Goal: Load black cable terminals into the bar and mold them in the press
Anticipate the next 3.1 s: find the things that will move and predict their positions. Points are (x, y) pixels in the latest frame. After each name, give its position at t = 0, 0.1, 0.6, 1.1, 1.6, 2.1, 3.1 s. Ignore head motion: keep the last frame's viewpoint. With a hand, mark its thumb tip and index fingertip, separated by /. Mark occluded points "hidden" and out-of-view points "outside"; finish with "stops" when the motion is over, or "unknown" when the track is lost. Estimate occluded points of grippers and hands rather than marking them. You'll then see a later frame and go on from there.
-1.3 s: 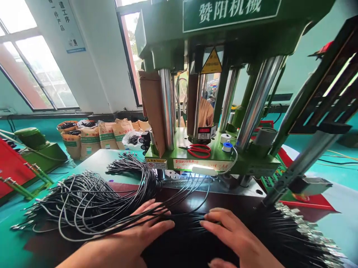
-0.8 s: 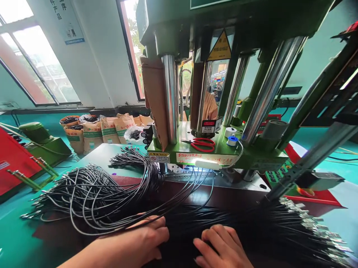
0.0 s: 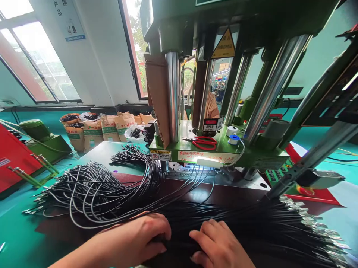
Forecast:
left hand: (160, 250)/(166, 248) (162, 245)/(169, 243) (166, 238)/(168, 230) (162, 235)/(166, 228) (162, 240)/(164, 230) (165, 245)/(164, 235) (164, 241)/(163, 233)
right hand: (198, 246)/(193, 243) (202, 242)/(199, 246) (211, 223)/(202, 227) (205, 222)/(195, 226) (193, 223)/(194, 232) (191, 216)/(194, 230) (191, 222)/(194, 232)

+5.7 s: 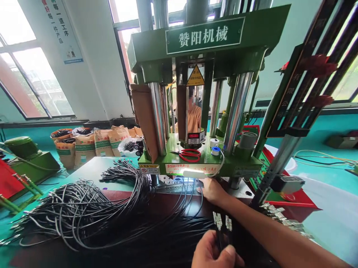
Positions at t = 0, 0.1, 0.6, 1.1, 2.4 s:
bunch of black cables: (222, 234) (218, 233) (221, 235) (237, 248) (242, 246)
slotted metal terminal bar: hidden hidden (223, 199) (250, 224) (263, 237)
left hand: (234, 240)/(227, 243) (231, 239)/(224, 242) (237, 238)/(232, 242) (269, 256)/(253, 263) (262, 250)/(252, 256)
right hand: (193, 187)/(193, 184) (191, 187)/(194, 185) (244, 217)/(229, 213) (274, 240)/(255, 227) (292, 258)/(268, 238)

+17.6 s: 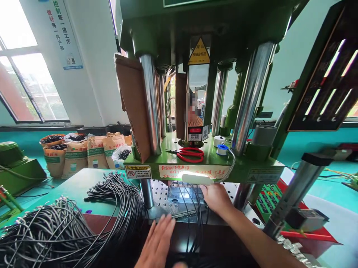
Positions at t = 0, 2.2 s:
left hand: (176, 250)/(175, 218) (186, 190)/(188, 183)
right hand: (199, 187)/(202, 187) (188, 185)/(189, 181)

